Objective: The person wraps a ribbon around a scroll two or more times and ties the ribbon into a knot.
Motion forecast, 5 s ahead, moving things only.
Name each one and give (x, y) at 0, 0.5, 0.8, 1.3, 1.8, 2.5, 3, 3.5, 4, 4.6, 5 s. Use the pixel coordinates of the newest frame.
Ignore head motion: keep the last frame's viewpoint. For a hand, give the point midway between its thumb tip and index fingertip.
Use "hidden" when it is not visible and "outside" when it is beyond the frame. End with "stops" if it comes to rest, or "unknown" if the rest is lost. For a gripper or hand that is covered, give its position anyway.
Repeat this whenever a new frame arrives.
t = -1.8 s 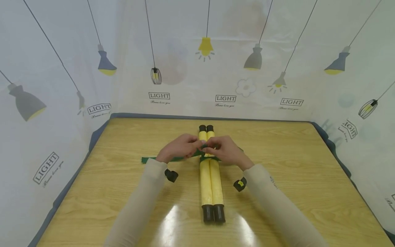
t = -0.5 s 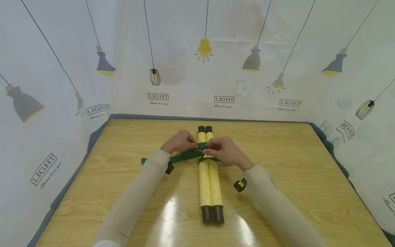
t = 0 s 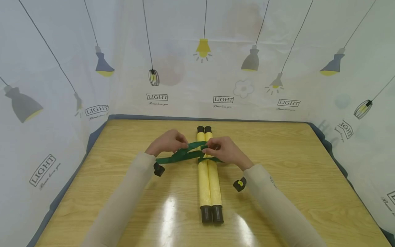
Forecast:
green ribbon: (196, 154) (198, 155) (202, 156) (203, 154) (203, 155) (202, 159) stops
left hand: (189, 146) (192, 161) (202, 167) (218, 174) (205, 164) (203, 148) (203, 147) (202, 145) (201, 145) (197, 144) (195, 143)
right hand: (205, 150) (206, 149) (206, 149) (205, 148) (206, 148) (202, 147) (205, 146) (206, 160) (211, 163) (227, 167) (239, 173)

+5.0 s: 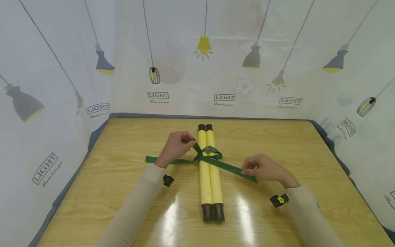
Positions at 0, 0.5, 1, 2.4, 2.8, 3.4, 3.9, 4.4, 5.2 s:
green ribbon: (201, 157) (202, 158) (203, 157) (210, 162) (212, 156) (211, 157) (211, 156) (211, 156) (208, 154)
left hand: (196, 142) (191, 141) (188, 143) (209, 161) (209, 156) (205, 151) (205, 151) (205, 150) (193, 147)
right hand: (240, 171) (251, 176) (257, 178) (211, 149) (212, 149) (211, 149) (211, 148) (211, 148) (215, 150)

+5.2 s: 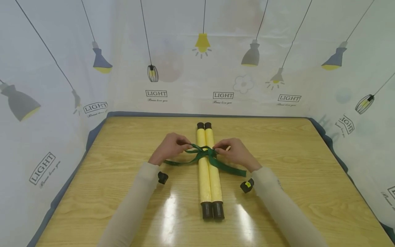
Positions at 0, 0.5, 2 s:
left hand: (192, 145) (190, 145) (186, 152)
right hand: (214, 148) (230, 147) (246, 155)

